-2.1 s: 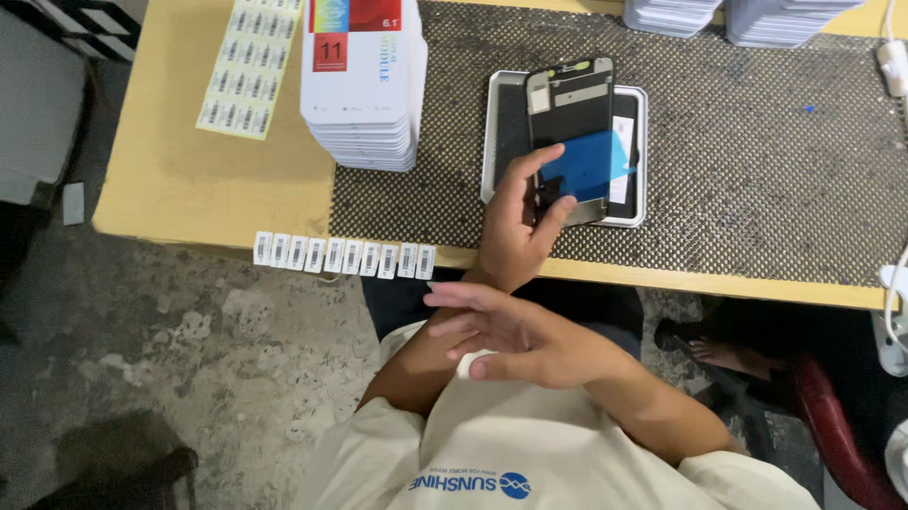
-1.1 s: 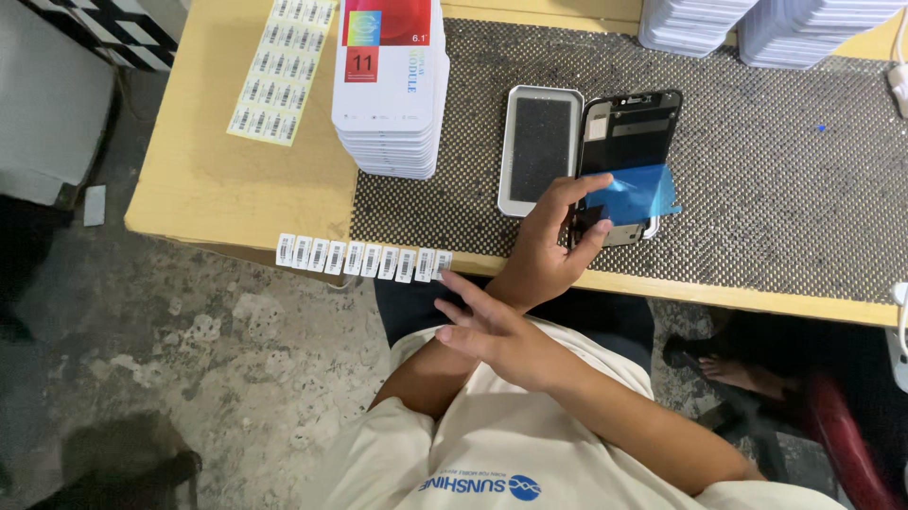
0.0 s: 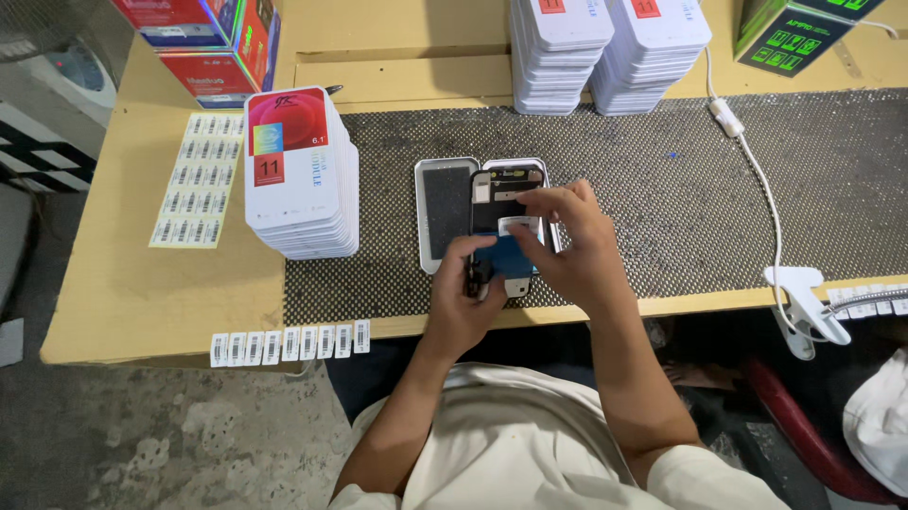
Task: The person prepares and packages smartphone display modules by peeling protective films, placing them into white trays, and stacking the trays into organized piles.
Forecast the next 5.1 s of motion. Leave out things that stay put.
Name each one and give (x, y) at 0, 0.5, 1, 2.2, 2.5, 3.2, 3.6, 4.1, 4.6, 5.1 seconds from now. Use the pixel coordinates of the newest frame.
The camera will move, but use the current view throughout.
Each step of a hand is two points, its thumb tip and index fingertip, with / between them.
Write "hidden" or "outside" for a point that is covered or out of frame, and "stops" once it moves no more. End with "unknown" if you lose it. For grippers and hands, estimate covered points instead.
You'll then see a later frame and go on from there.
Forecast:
phone display module: (505, 227) (502, 227) (508, 227) (498, 170) (500, 159) (497, 169) (466, 162) (544, 168) (515, 185) (524, 194)
white barcode sticker: (519, 224) (503, 221) (505, 219) (498, 137) (501, 117) (497, 125) (466, 120) hidden hidden hidden
left hand: (498, 273)/(495, 240) (497, 272)/(489, 238) (497, 274)/(493, 236) (494, 208)/(486, 163) (496, 199)/(465, 151) (496, 208)/(442, 150) (483, 204)/(440, 161) (541, 235)/(529, 177) (505, 227)/(499, 190) (529, 242)/(508, 203)
right hand: (516, 223)/(522, 197) (497, 219)/(508, 189) (516, 218)/(523, 175) (521, 154)/(503, 111) (525, 174)/(513, 92) (525, 141)/(514, 129) (505, 194)/(508, 111) (551, 214)/(537, 197) (563, 211)/(564, 170) (539, 258)/(532, 206)

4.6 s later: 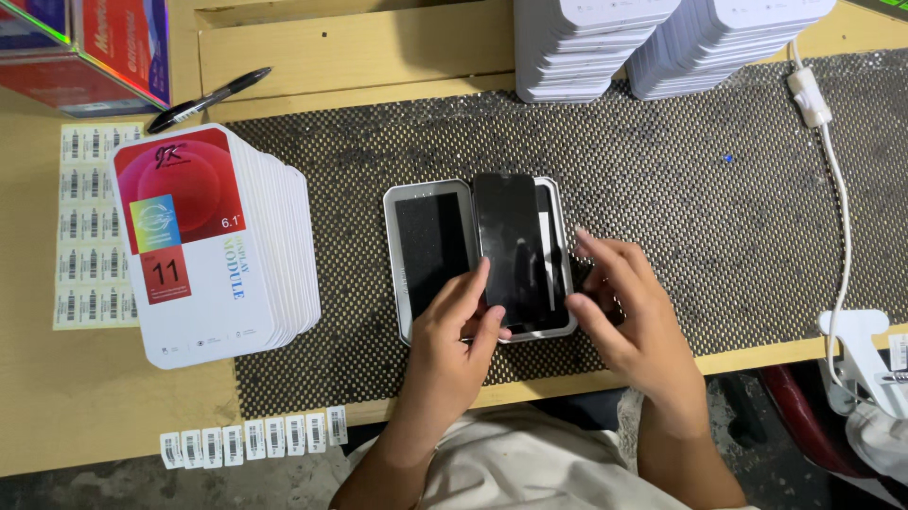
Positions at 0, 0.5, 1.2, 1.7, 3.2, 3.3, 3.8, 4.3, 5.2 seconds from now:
red and white foam-lined box lid with blue tape: (431, 255) (431, 255) (435, 258) (520, 247) (531, 256) (536, 257) (664, 239) (632, 278) (632, 278)
red and white foam-lined box lid: (193, 246) (193, 246) (193, 246) (193, 246) (193, 246) (193, 246) (203, 264) (431, 264) (491, 257)
left hand: (498, 312)/(491, 262) (528, 321)/(502, 268) (480, 330)/(416, 264) (528, 337)/(497, 268) (348, 386)/(319, 360) (299, 354)/(230, 322) (294, 327)/(207, 325) (480, 361)/(408, 310) (531, 335)/(486, 259)
right hand: (573, 298)/(576, 232) (540, 335)/(532, 277) (540, 308)/(535, 274) (577, 299)/(574, 236) (516, 302)/(522, 234) (528, 303)/(540, 237) (622, 256)/(667, 205) (544, 375)/(544, 265) (525, 331)/(551, 258)

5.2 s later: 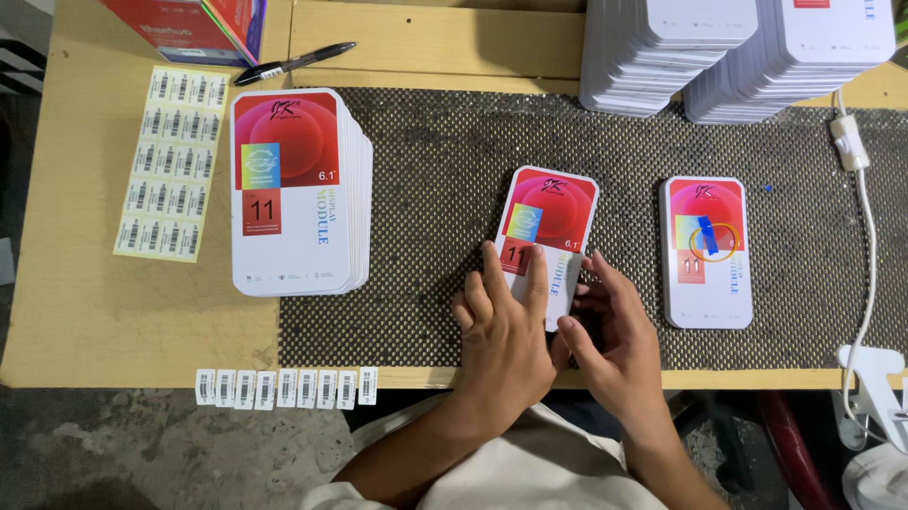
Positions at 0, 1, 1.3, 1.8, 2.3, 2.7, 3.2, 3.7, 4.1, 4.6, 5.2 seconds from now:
red and white foam-lined box lid: (541, 246) (471, 231) (459, 229) stops
phone display module: hidden (550, 203) (550, 203) (550, 234) (672, 211) (593, 260) (556, 270) (521, 242) (492, 230) (504, 236) (538, 245)
left hand: (567, 327)/(536, 248) (465, 293)/(424, 238) (520, 313)/(498, 249) (546, 322)/(544, 263) (570, 326)/(538, 261) (564, 369)/(551, 294) (545, 353)/(534, 340) (530, 335)/(526, 324) (517, 324)/(507, 319) (519, 326)/(505, 298) (521, 328)/(513, 311)
right hand: (564, 320)/(599, 254) (586, 276)/(590, 211) (591, 210)/(581, 184) (595, 191)/(594, 173) (724, 159)/(727, 122) (650, 198)/(620, 170) (592, 200)/(600, 199) (504, 472)/(487, 461) (485, 502)/(444, 489) (706, 413)/(696, 420) (676, 400)/(667, 379)

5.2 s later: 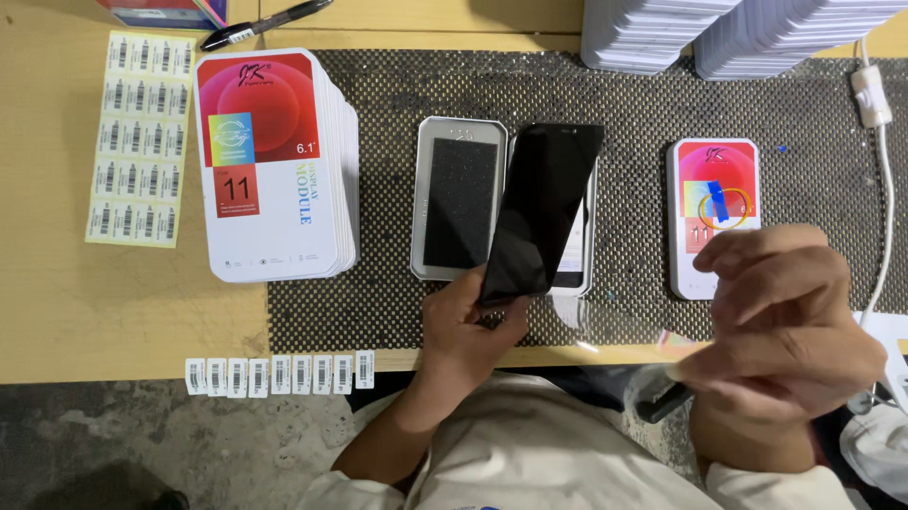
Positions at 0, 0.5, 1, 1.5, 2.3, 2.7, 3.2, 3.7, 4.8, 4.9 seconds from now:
phone display module: (541, 214) (559, 229) (552, 227) (551, 229) (542, 229) (552, 227) (497, 220) (535, 243) (575, 225) (576, 222)
left hand: (524, 302)/(515, 284) (535, 323)/(533, 290) (534, 326)/(527, 305) (528, 330)/(525, 294) (522, 329)/(517, 292) (535, 322)/(523, 291) (541, 317)/(514, 217) (507, 281)/(526, 234) (507, 279)/(466, 197) (507, 278)/(456, 190)
right hand: (694, 375)/(684, 353) (667, 145)/(668, 141) (577, 334)/(535, 299) (655, 236)/(648, 216) (537, 305)/(533, 304) (550, 303)/(544, 301) (510, 317)/(533, 255) (562, 284)/(560, 210) (589, 256)/(593, 218) (592, 256)/(594, 218)

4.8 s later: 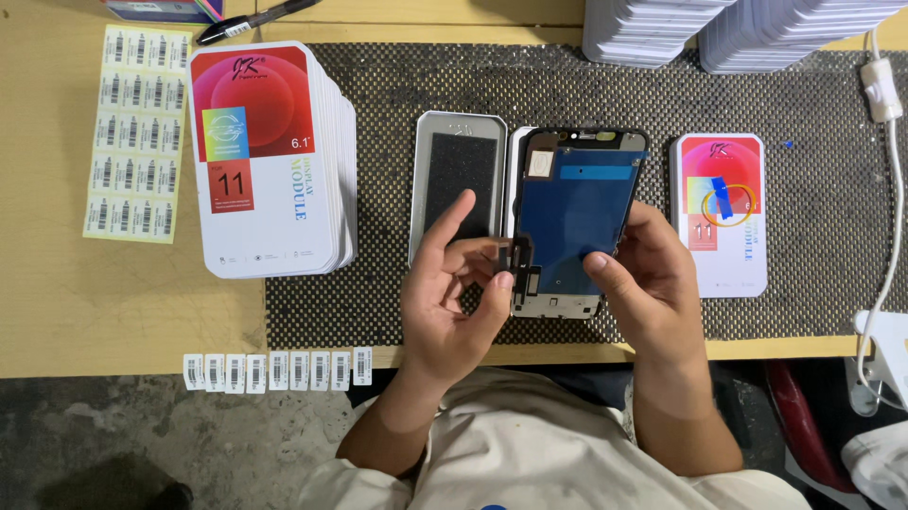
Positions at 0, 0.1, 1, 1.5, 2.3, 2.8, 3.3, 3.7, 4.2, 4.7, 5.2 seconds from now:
phone display module: (576, 222) (577, 220) (572, 215) (576, 212) (568, 216) (561, 219) (561, 218) (566, 219) (556, 227) (558, 233) (570, 249)
left hand: (506, 277)/(465, 194) (506, 277)/(456, 187) (498, 269)/(484, 217) (513, 272)/(493, 221) (521, 271)/(495, 219) (524, 266)/(494, 222) (524, 267)/(500, 223) (541, 285)/(515, 227) (533, 293)/(530, 258) (532, 301)/(528, 257) (537, 314)/(530, 265)
right hand: (591, 254)/(595, 215) (594, 254)/(596, 215) (589, 239)/(592, 203) (546, 257)/(596, 190) (544, 259)/(585, 199) (544, 257)/(577, 205) (542, 254)/(577, 207) (548, 254)/(581, 205) (598, 238)/(627, 160) (633, 231)/(637, 179) (642, 225)/(660, 205)

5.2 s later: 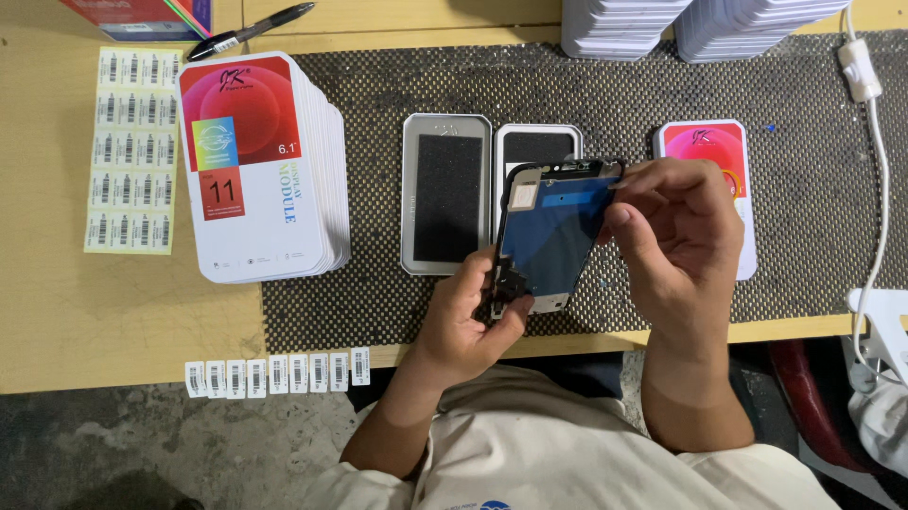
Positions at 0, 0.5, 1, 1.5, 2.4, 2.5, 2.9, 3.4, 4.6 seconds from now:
phone display module: (553, 238) (554, 239) (553, 238) (551, 239) (526, 230) (524, 229) (517, 219) (545, 217) (567, 242)
white barcode sticker: (360, 367) (360, 367) (360, 367) (360, 367) (360, 367) (360, 367) (360, 367) (360, 367) (594, 233)
left hand: (526, 305)/(516, 257) (526, 310)/(517, 260) (526, 308)/(513, 256) (527, 309)/(514, 259) (513, 303)/(479, 225) (513, 301)/(463, 215) (509, 288)/(497, 224) (545, 286)/(530, 240) (557, 308)/(555, 257)
right hand: (619, 210)/(636, 190) (621, 205)/(642, 190) (625, 202)/(638, 187) (623, 202)/(638, 188) (579, 243)/(585, 248) (586, 255)/(592, 252) (575, 314)/(584, 305) (373, 497)/(344, 392) (590, 244)/(614, 205)

